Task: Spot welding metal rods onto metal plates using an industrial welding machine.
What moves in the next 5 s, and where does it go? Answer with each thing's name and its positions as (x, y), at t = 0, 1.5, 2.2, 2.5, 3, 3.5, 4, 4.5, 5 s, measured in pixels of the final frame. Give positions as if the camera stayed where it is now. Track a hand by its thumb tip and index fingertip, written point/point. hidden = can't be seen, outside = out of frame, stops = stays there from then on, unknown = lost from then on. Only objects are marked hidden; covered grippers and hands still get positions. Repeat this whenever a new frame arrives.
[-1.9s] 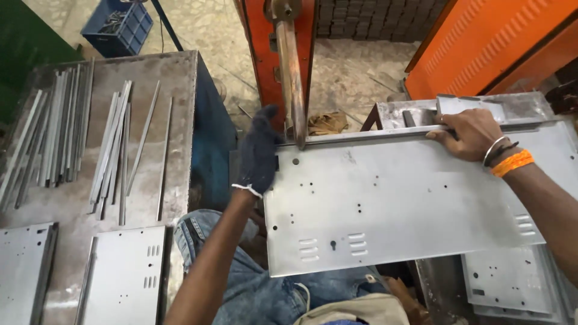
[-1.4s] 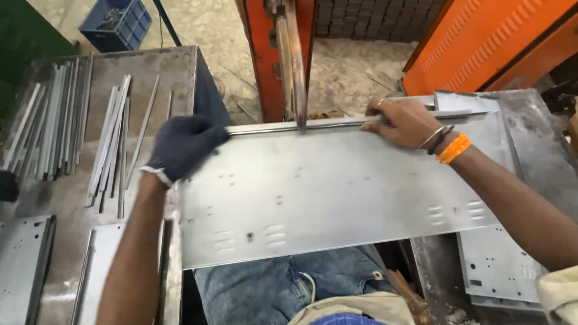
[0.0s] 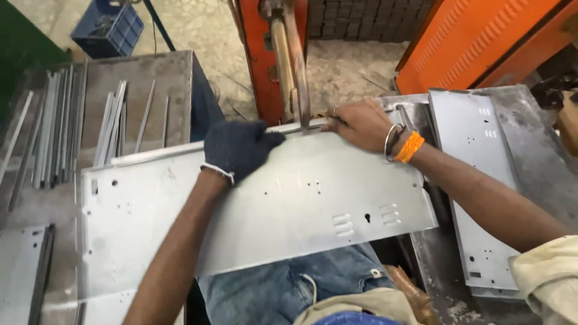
louvered metal plate: (262, 206) (258, 255) (260, 257) (258, 250) (213, 248) (103, 321) (88, 273) stops
louvered metal plate: (479, 185) (479, 185) (479, 185) (479, 185) (479, 185) (479, 185) (479, 185) (479, 185) (465, 168)
long metal spacer bar: (280, 135) (271, 186) (279, 196) (379, 179) (379, 194) (254, 214) (330, 206) (474, 224) (450, 177)
thin metal strip: (271, 131) (262, 185) (257, 196) (258, 192) (186, 199) (53, 302) hidden hidden hidden
left hand: (283, 135)/(265, 138) (272, 194)/(251, 197) (276, 208)/(264, 196) (268, 207)/(255, 198) (195, 205)/(190, 206) (56, 302)/(41, 301) (282, 181)/(293, 183) (403, 187)/(405, 188) (491, 228)/(477, 208)
right hand: (325, 128)/(341, 125) (335, 182)/(334, 155) (289, 203)/(290, 185) (429, 177)/(435, 173) (404, 206)/(413, 203) (284, 214)/(293, 206) (321, 218)/(333, 207) (445, 203)/(467, 199) (446, 186)/(462, 188)

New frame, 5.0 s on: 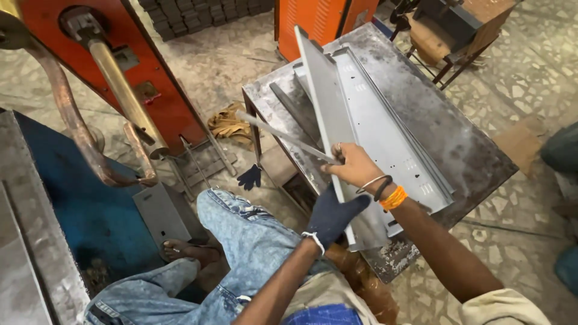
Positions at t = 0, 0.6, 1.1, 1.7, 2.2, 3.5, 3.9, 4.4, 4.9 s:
louvered metal plate: (339, 140) (237, 161) (151, 217) (165, 187) (164, 186) (187, 164) (167, 168) (169, 175) (166, 182)
long metal spacer bar: (325, 158) (301, 140) (258, 162) (163, 140) (114, 123) (139, 108) (131, 118) (106, 121) (99, 125)
thin metal strip: (25, 253) (25, 253) (25, 253) (25, 253) (25, 253) (59, 297) outside (73, 224) (118, 128)
left hand: (364, 200)/(352, 182) (221, 267)/(215, 229) outside/(117, 310) outside outside outside outside outside outside
right hand: (325, 169)/(339, 163) (298, 161)/(296, 145) (258, 180)/(255, 158) (157, 150)/(155, 142) (107, 135)/(134, 113) (136, 113)/(140, 100) (123, 122)/(127, 112) (103, 124)/(118, 108) (118, 120)/(121, 114)

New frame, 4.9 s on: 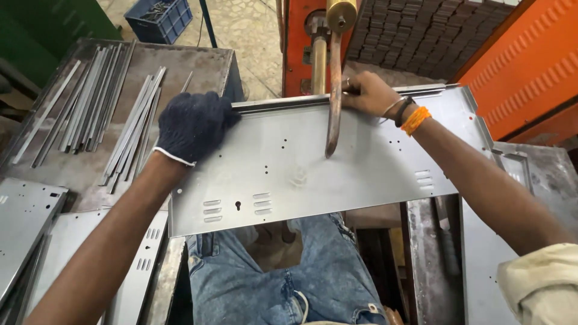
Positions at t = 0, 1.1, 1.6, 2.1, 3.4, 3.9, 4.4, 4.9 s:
louvered metal plate: (325, 161) (322, 153) (326, 155) (323, 162) (329, 214) (342, 215) (375, 225) (409, 220)
long metal spacer bar: (339, 97) (331, 97) (332, 98) (333, 106) (344, 153) (358, 155) (392, 163) (415, 161)
thin metal strip: (325, 103) (320, 97) (324, 98) (326, 103) (340, 149) (355, 151) (385, 159) (412, 157)
left hand: (236, 115)/(222, 116) (205, 96)/(212, 85) (215, 102)/(218, 94) (212, 111)/(220, 103) (215, 156)/(215, 151) (234, 151)/(235, 142) (267, 158)/(265, 155) (296, 131)/(301, 124)
right hand: (340, 100)/(341, 96) (343, 99)/(349, 99) (343, 101)/(344, 96) (343, 104)/(346, 99) (350, 157)/(363, 157) (364, 155)/(369, 149) (387, 165)/(404, 162) (418, 162)/(432, 155)

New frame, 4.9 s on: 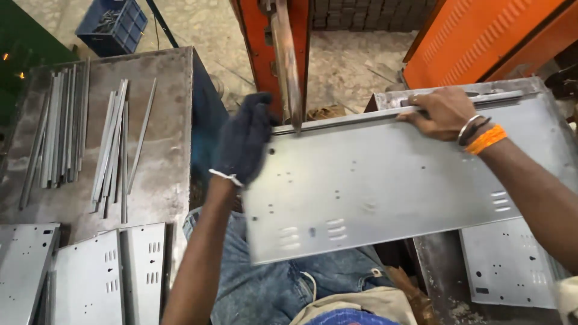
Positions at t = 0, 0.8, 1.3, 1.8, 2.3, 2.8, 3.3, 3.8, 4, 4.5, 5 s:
louvered metal plate: (402, 176) (366, 177) (276, 194) (266, 205) (259, 205) (205, 221) (208, 214) (187, 225) (189, 227) (186, 235) (217, 235)
long metal spacer bar: (397, 116) (368, 113) (279, 130) (282, 135) (284, 137) (230, 139) (226, 146) (209, 147) (208, 151) (206, 160) (238, 177)
thin metal strip: (393, 112) (363, 109) (274, 126) (278, 131) (280, 131) (226, 135) (222, 142) (205, 144) (203, 148) (202, 156) (230, 178)
left hand: (269, 110)/(274, 102) (251, 131)/(250, 129) (149, 158)/(142, 149) (282, 138)/(274, 131) (287, 138)/(272, 136) (243, 143)/(225, 140) (239, 151)/(215, 158) (225, 153)/(201, 159) (219, 158)/(198, 162) (225, 166)/(200, 169) (245, 188)/(228, 183)
right hand: (402, 117)/(416, 107) (370, 116)/(385, 106) (340, 120)/(354, 115) (333, 125)/(338, 117) (333, 129)/(345, 126) (334, 121)/(333, 111) (356, 119)/(342, 112) (332, 114)/(330, 116) (321, 118)/(320, 116) (325, 124)/(323, 119) (310, 168)/(312, 136)

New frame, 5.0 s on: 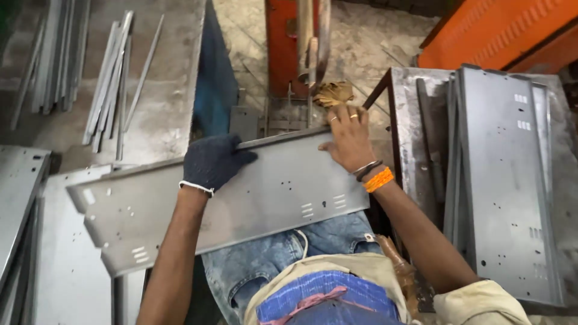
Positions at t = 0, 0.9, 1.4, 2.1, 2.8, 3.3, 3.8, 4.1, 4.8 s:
louvered metal plate: (230, 199) (190, 214) (64, 282) (130, 189) (130, 189) (130, 189) (130, 189) hidden hidden
louvered metal plate: (508, 185) (508, 185) (508, 185) (508, 185) (537, 181) (509, 178) (412, 138) (335, 135) (300, 105)
long metal spacer bar: (248, 144) (394, 143) (291, 162) (372, 176) (490, 190) (523, 184) (461, 133) (436, 133) (320, 67)
thin metal strip: (239, 144) (167, 173) (12, 246) hidden hidden hidden hidden hidden hidden
left hand: (255, 157)/(237, 150) (196, 157)/(185, 156) (11, 250)/(6, 246) (357, 169)/(359, 164) (436, 199)/(433, 195) (446, 188)/(450, 172) (325, 163)/(324, 132) (251, 159)/(256, 135) (206, 104)/(196, 37)
right hand: (322, 145)/(329, 113) (415, 153)/(425, 148) (309, 170)/(312, 167) (367, 184)/(374, 180) (477, 196)/(487, 194) (518, 191)/(526, 190) (432, 155)/(427, 146) (429, 147)/(423, 142) (335, 68)/(337, 57)

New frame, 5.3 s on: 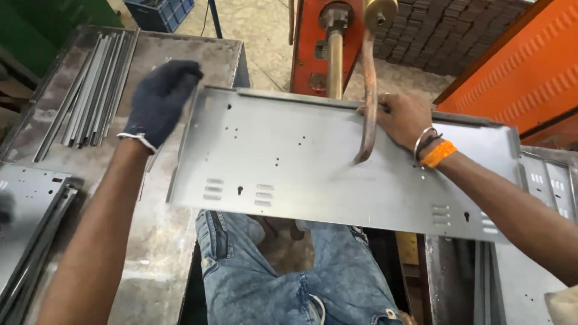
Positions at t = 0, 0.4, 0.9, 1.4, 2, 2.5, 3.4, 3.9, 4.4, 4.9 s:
louvered metal plate: (343, 162) (340, 156) (339, 157) (335, 154) (342, 164) (357, 177) (355, 166) (349, 164) (345, 161) (345, 161)
long metal spacer bar: (366, 107) (377, 101) (377, 102) (368, 101) (358, 102) (353, 108) (357, 101) (352, 100) stops
thin metal strip: (178, 111) (178, 111) (175, 111) (161, 166) (153, 156) (237, 156) (343, 102) (342, 98) stops
left hand: (193, 84)/(199, 74) (179, 137)/(174, 129) (178, 179)/(157, 165) (193, 237)/(183, 242) (142, 238)/(148, 231) (113, 183)/(120, 181) (222, 114)/(223, 109) (218, 105)/(220, 84) (215, 102)/(217, 77) (218, 100)/(220, 77)
right hand: (362, 113)/(376, 110) (390, 110)/(390, 102) (385, 116)/(385, 111) (371, 109)/(382, 109) (364, 106)/(376, 106) (354, 110)/(363, 105) (362, 106)/(366, 99) (356, 106)/(364, 101) stops

